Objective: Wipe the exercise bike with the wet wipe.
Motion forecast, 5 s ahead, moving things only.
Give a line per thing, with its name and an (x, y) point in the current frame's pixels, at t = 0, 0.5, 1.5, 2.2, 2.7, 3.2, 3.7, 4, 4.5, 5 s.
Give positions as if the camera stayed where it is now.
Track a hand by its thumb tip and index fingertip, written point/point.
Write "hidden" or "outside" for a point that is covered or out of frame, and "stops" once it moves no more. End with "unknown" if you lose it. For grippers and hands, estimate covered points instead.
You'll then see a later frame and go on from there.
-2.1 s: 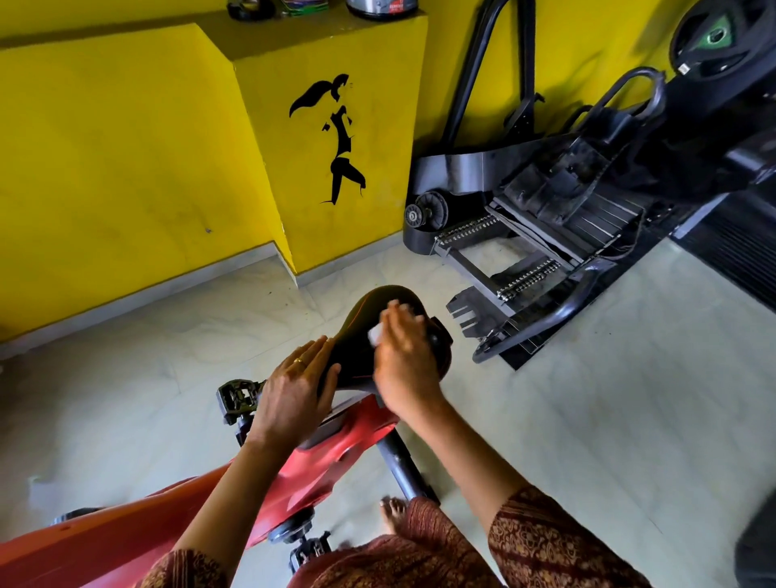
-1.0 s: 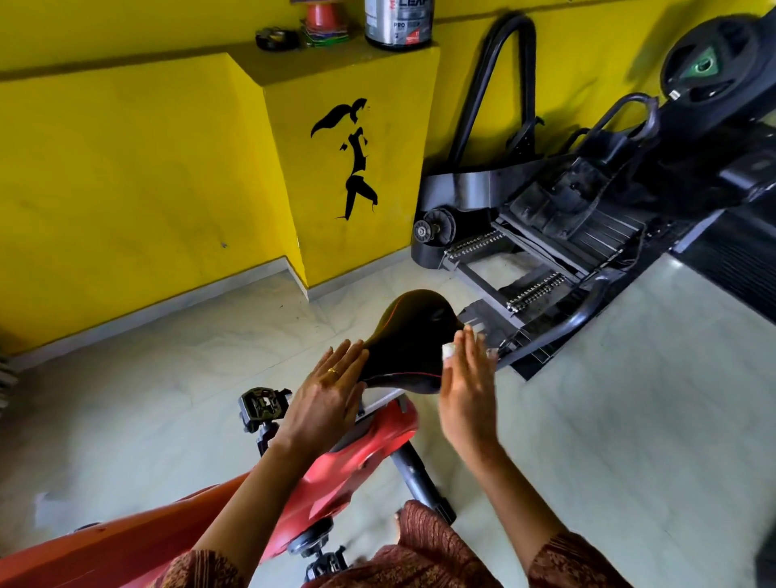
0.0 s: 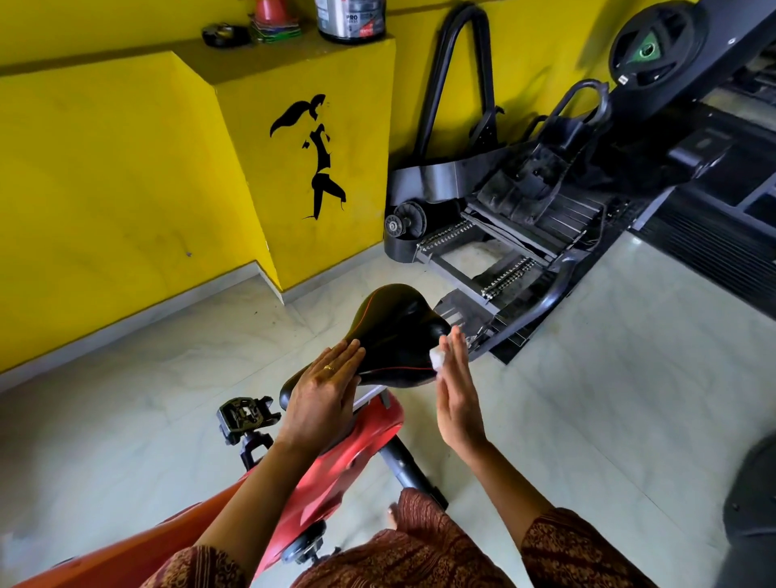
white wet wipe: (436, 358) (415, 326) (379, 292) (346, 322) (343, 328) (316, 350) (306, 358) (333, 349) (381, 383) (412, 365)
left hand: (357, 374)/(359, 349) (357, 374)/(361, 350) (355, 343)/(350, 344) (354, 344)/(345, 341) (351, 345)/(334, 343) (385, 336)/(350, 369) (377, 346)/(343, 381) (359, 357)/(334, 385) (386, 365)/(382, 378) (404, 338)/(408, 386)
right hand: (434, 366)/(445, 331) (426, 324)/(424, 307) (383, 295)/(375, 293) (351, 308)/(357, 323) (353, 325)/(358, 334) (324, 359)/(348, 334) (316, 366)/(342, 342) (340, 353)/(358, 355) (378, 381)/(373, 378) (410, 348)/(412, 370)

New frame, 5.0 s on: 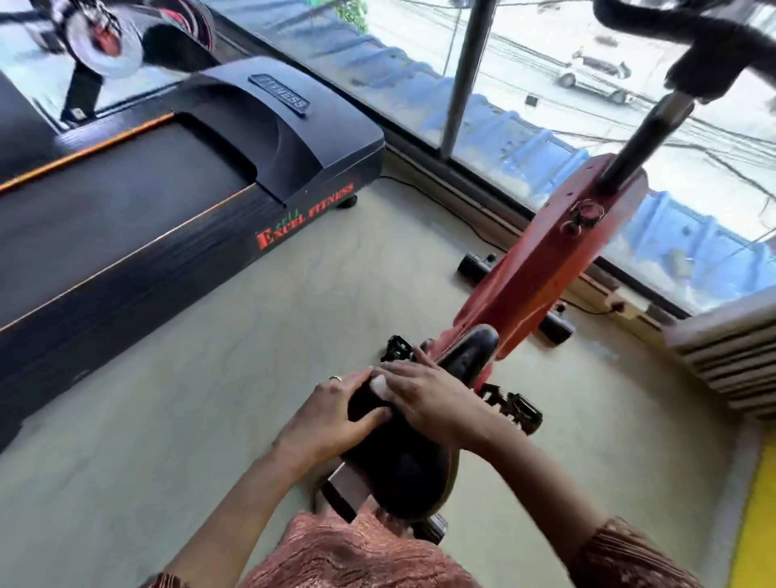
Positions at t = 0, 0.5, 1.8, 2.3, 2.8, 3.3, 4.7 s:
white wet wipe: (380, 387) (462, 357) (486, 342) (456, 340) (381, 400) (359, 420) (443, 449)
left hand: (395, 403)/(381, 361) (396, 407)/(391, 368) (434, 388)/(435, 356) (433, 392)/(431, 364) (388, 399)/(387, 371) (327, 422)/(362, 373) (402, 425)/(436, 378)
right hand: (385, 400)/(376, 390) (473, 365)/(462, 341) (477, 350)/(481, 330) (454, 346)/(453, 324) (392, 415)/(387, 390) (368, 442)/(389, 405) (439, 456)/(441, 453)

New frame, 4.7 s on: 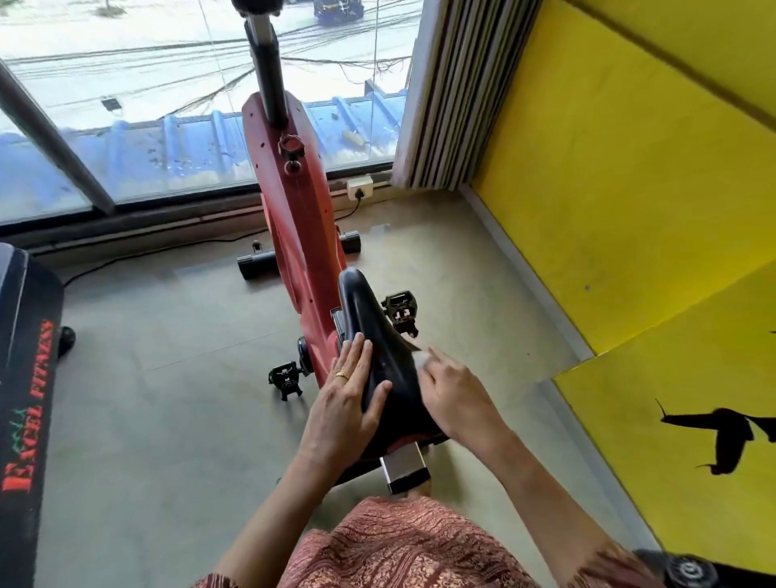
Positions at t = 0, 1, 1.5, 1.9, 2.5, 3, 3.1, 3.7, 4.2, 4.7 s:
white wet wipe: (421, 360) (379, 438) (337, 379) (331, 349) (367, 452) (370, 432) (412, 387) (357, 358) (415, 367) (404, 381)
left hand: (392, 380)/(367, 333) (356, 431)/(334, 386) (343, 429)/(326, 411) (344, 428)/(328, 417) (325, 415)/(324, 411) (353, 419)/(329, 405) (352, 420)/(328, 404) (349, 423)/(324, 409) (346, 423)/(324, 412) (359, 413)/(344, 396)
right hand: (426, 365)/(421, 365) (397, 448)/(384, 400) (342, 375)/(327, 353) (332, 351)/(341, 354) (385, 467)/(352, 453) (395, 424)/(379, 388) (414, 393)/(402, 355) (373, 367)/(347, 329) (411, 374)/(394, 337) (412, 383)/(394, 346)

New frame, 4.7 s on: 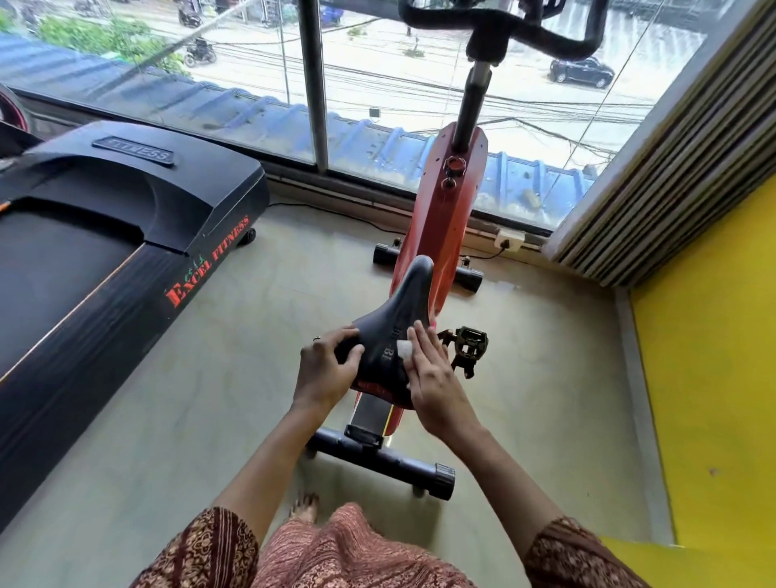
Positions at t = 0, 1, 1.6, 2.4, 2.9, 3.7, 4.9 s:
white wet wipe: (405, 350) (187, 65) outside outside outside outside outside
left hand: (357, 344)/(356, 328) (109, 43)/(143, 62) outside outside outside outside outside
right hand: (409, 356)/(415, 321) (192, 66)/(195, 67) outside outside outside outside outside

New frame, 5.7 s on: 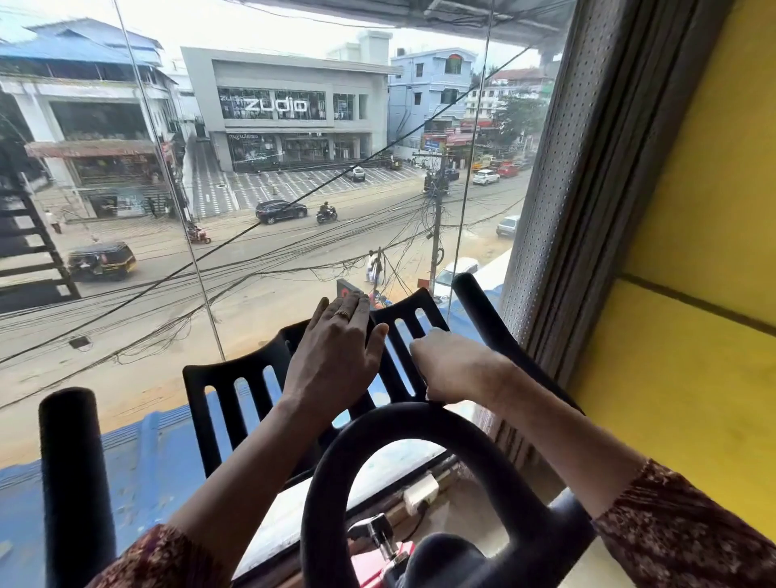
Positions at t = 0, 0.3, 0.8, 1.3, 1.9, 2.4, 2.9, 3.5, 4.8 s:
white wet wipe: (407, 364) (404, 366) (419, 323) hidden hidden hidden hidden (326, 426) (466, 434)
left hand: (386, 319)/(366, 282) (385, 320)/(365, 285) (346, 333)/(336, 290) (178, 379)/(200, 366) (177, 410)/(187, 374) (182, 410)/(188, 371) (182, 411)/(186, 369) (247, 426)/(281, 387) (435, 455)/(448, 384)
right hand: (429, 374)/(435, 376) (420, 389)/(409, 390) (418, 349)/(411, 348) (229, 391)/(209, 390) (236, 389)/(225, 388) (265, 388)/(262, 381) (257, 460)/(231, 487) (335, 426)/(305, 399) (486, 457)/(478, 398)

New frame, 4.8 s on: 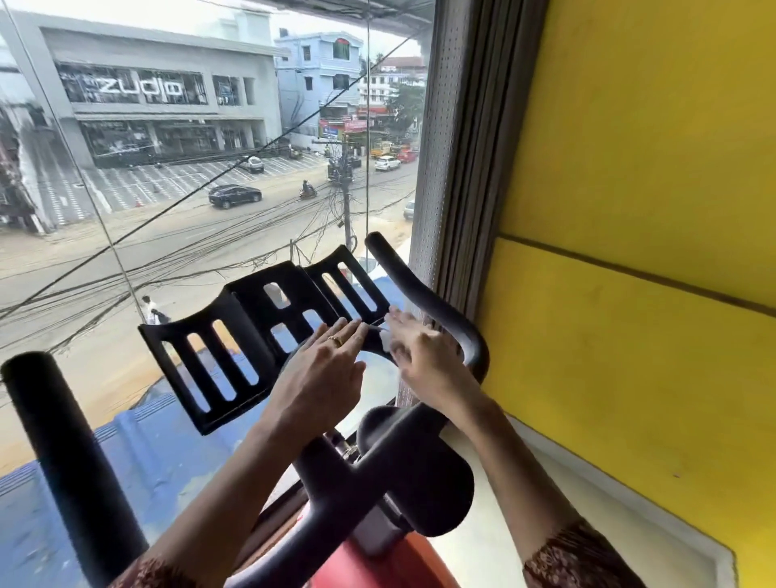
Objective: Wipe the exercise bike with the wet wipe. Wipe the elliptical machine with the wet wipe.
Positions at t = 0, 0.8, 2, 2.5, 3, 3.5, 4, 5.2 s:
white wet wipe: (387, 336) (285, 346) (292, 484) (366, 460) (428, 392) (434, 420) (438, 446) outside
left hand: (366, 348)/(369, 300) (280, 407)/(284, 364) (283, 518)/(279, 463) (373, 496)/(344, 449) (430, 442)/(406, 398) (419, 455)/(401, 412) (391, 477)/(394, 423) outside
right hand: (402, 347)/(392, 311) (281, 376)/(285, 332) (327, 503)/(299, 474) (384, 468)/(371, 432) (450, 405)/(437, 380) (445, 459)/(442, 414) (459, 480)/(448, 431) outside

